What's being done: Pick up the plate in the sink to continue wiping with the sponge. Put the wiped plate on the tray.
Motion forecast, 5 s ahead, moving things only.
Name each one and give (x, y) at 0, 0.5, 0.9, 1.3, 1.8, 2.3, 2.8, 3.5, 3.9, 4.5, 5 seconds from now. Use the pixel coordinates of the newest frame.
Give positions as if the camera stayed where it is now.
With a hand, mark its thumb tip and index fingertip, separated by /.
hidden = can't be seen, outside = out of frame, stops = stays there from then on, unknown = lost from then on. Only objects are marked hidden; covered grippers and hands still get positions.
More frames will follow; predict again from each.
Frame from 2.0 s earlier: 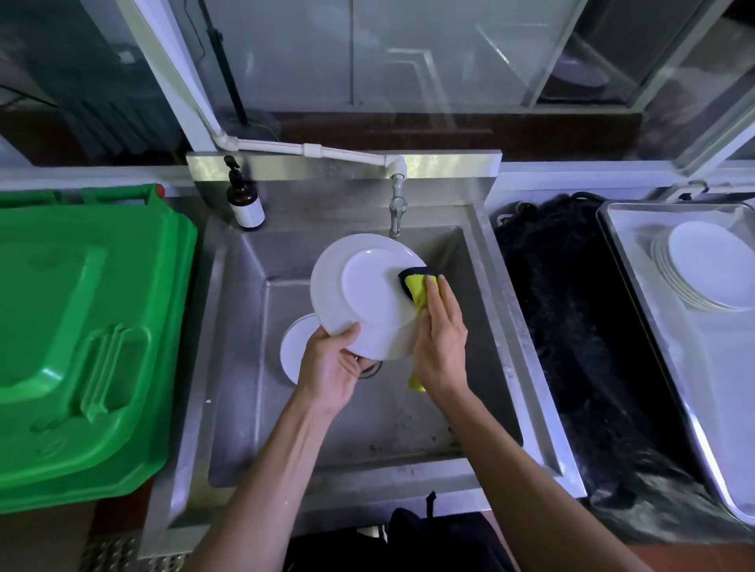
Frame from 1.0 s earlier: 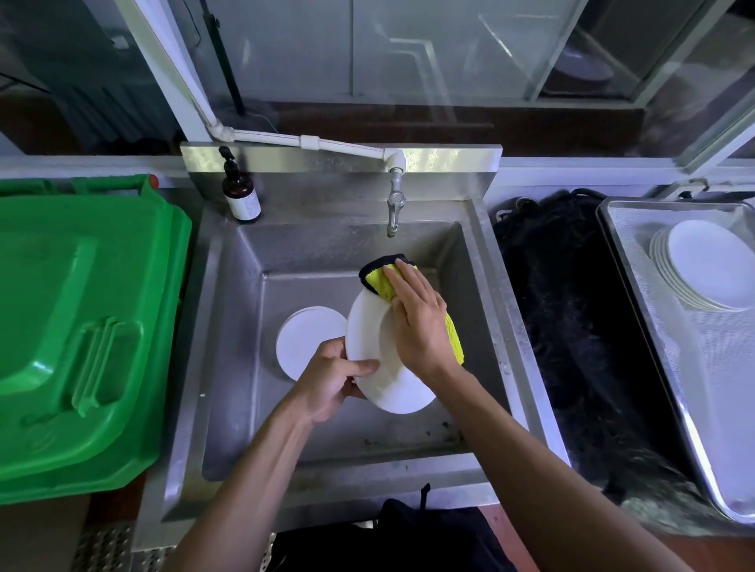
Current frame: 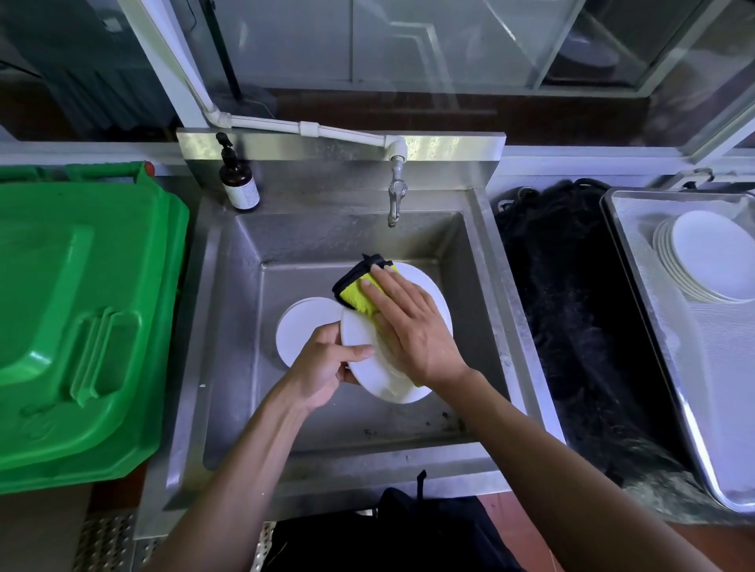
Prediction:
white round plate: (396, 333) (373, 322) (366, 308) (358, 297) (353, 301) (373, 311) (406, 324) (538, 271) (655, 235) outside outside
yellow and black sponge cloth: (370, 295) (412, 310) (385, 312) (366, 314) (381, 316) (412, 308) (423, 291) (563, 293) (711, 310) outside outside
left hand: (375, 350)/(381, 332) (366, 348)/(368, 328) (362, 328)/(367, 315) (352, 309)/(358, 297) (349, 322)/(355, 304) (363, 338)/(366, 320) (396, 345)/(398, 332) (500, 291)/(504, 294) (610, 258)/(649, 243) outside (704, 291)/(748, 281)
right hand: (381, 312)/(370, 279) (415, 299)/(419, 274) (392, 325)/(390, 297) (379, 332)/(372, 297) (386, 333)/(382, 306) (415, 308)/(416, 282) (433, 294)/(432, 268) (579, 290)/(575, 252) (727, 305)/(723, 271) outside outside

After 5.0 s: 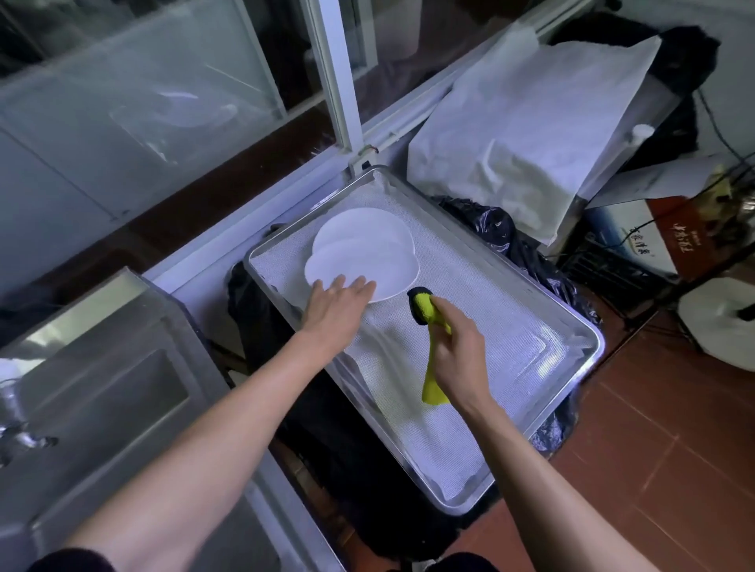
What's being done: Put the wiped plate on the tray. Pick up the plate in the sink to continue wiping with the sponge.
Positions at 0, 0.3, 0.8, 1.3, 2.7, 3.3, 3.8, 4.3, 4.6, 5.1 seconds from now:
white round plate: (361, 269) (364, 266) (364, 251) (364, 244) stops
white round plate: (106, 555) (106, 555) (106, 555) (106, 555) (106, 555) (119, 562) (137, 552) (138, 555) (133, 560) (109, 571)
yellow and black sponge cloth: (431, 336) (417, 339) (436, 348) (415, 332) outside outside outside (101, 571) outside outside
left hand: (340, 312)/(369, 276) (347, 322)/(372, 273) (369, 309)/(372, 261) (359, 328)/(361, 300) outside outside outside outside outside outside
right hand: (436, 323)/(424, 312) (425, 329)/(412, 320) (441, 335)/(430, 323) (420, 322)/(407, 311) (62, 571)/(35, 558) outside (89, 568)/(66, 569) (101, 562)/(90, 563) (105, 567)/(90, 567) (96, 563)/(65, 569)

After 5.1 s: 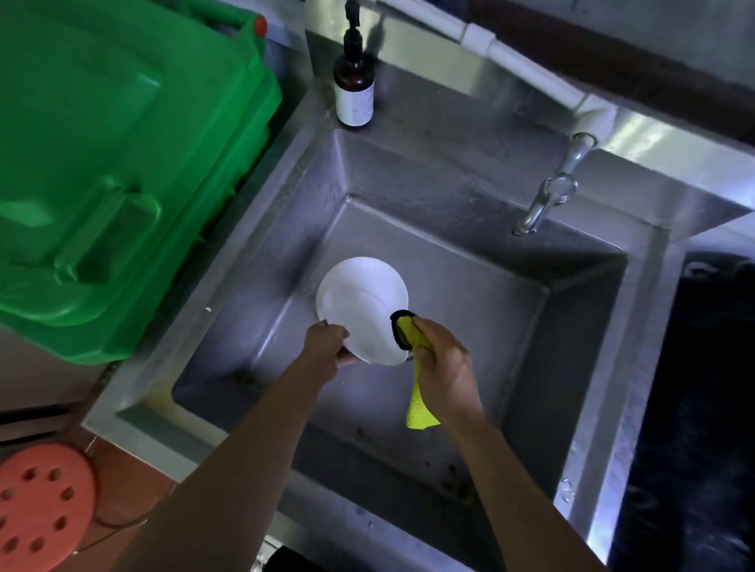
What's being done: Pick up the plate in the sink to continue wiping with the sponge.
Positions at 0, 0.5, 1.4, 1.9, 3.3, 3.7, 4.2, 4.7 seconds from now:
white round plate: (365, 311) (431, 328) (468, 351) (414, 352) (369, 250) (405, 262) (428, 300) (417, 286)
yellow and black sponge cloth: (414, 355) (478, 333) (472, 318) (347, 307) (345, 289) (351, 283) (366, 236) (512, 281)
left hand: (347, 338)/(345, 321) (397, 351)/(408, 325) (406, 407)/(432, 363) (312, 392)/(339, 371) (275, 302)/(287, 267) (312, 320)/(347, 278) (332, 346)/(350, 328) (349, 378)/(361, 341)
right hand: (430, 358)/(412, 327) (490, 323)/(481, 280) (474, 380)/(473, 315) (351, 377)/(352, 304) (341, 337)/(356, 274) (355, 352)/(356, 270) (367, 305)/(377, 215) (493, 318)/(531, 255)

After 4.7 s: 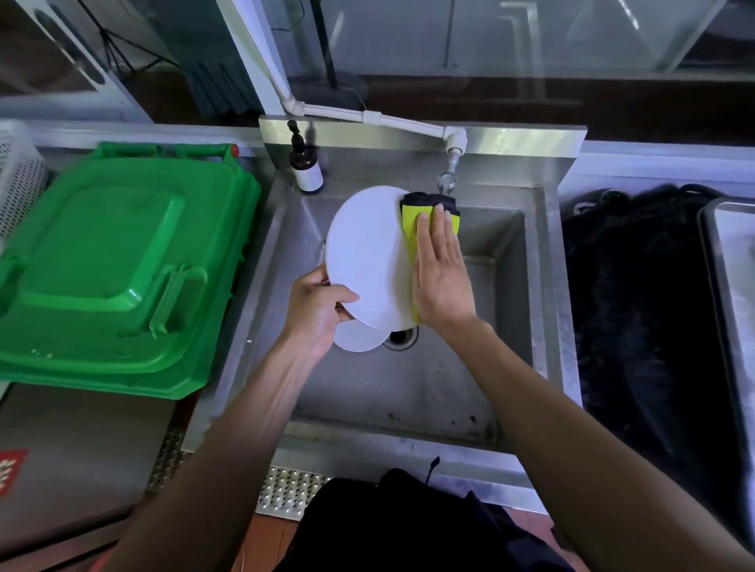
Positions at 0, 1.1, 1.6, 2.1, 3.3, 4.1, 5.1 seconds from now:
white round plate: (381, 258) (396, 257) (402, 273) (414, 298) (401, 300) (422, 296) (403, 293)
yellow and black sponge cloth: (428, 232) (443, 278) (460, 278) (469, 283) (448, 278) (466, 287) (460, 314)
left hand: (356, 302)/(356, 284) (382, 315)/(374, 292) (379, 328)/(373, 301) (373, 337)/(379, 316) (353, 310)/(387, 293) (370, 326)/(376, 298) (386, 295)/(381, 283)
right hand: (427, 257)/(431, 214) (433, 296)/(444, 265) (468, 265)/(476, 236) (485, 262)/(481, 234) (449, 288)/(454, 231) (473, 291)/(467, 261) (483, 326)/(457, 286)

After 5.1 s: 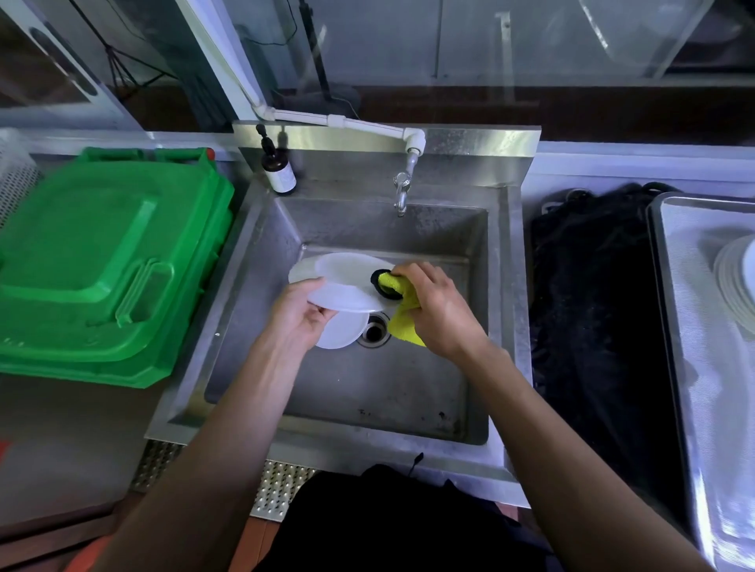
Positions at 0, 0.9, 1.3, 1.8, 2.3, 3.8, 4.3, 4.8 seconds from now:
white round plate: (347, 282) (358, 281) (366, 285) (360, 276) (356, 270) (385, 320) (367, 302) (330, 267)
yellow and black sponge cloth: (400, 302) (391, 291) (397, 295) (368, 293) (401, 289) (368, 263) (383, 278) (339, 286)
left hand: (331, 284)/(329, 273) (346, 289)/(350, 273) (356, 297)/(356, 281) (346, 286)/(358, 278) (348, 287)/(347, 272) (365, 331)/(370, 305) (354, 314)/(358, 294) (315, 283)/(319, 259)
right hand: (421, 313)/(398, 275) (381, 287)/(389, 253) (402, 289)/(406, 270) (374, 326)/(379, 286) (409, 293)/(416, 265) (379, 281)/(372, 251) (389, 290)/(395, 262) (355, 321)/(340, 279)

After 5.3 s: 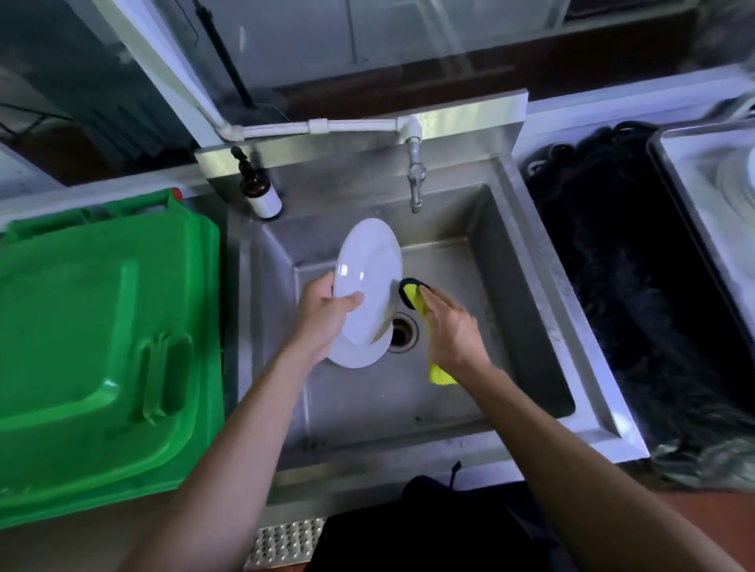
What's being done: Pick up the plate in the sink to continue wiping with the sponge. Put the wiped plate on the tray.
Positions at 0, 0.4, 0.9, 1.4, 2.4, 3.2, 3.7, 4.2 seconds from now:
white round plate: (367, 281) (401, 277) (553, 231) outside outside outside outside outside
yellow and black sponge cloth: (423, 316) (462, 316) (638, 293) outside outside outside outside (701, 259)
left hand: (363, 296)/(363, 283) (376, 299)/(405, 284) (508, 269)/(553, 246) (732, 215)/outside outside outside outside (592, 293)/(602, 266)
right hand: (434, 324)/(418, 295) (478, 316)/(463, 291) (659, 285)/(647, 248) outside outside outside outside (723, 254)/(715, 216)

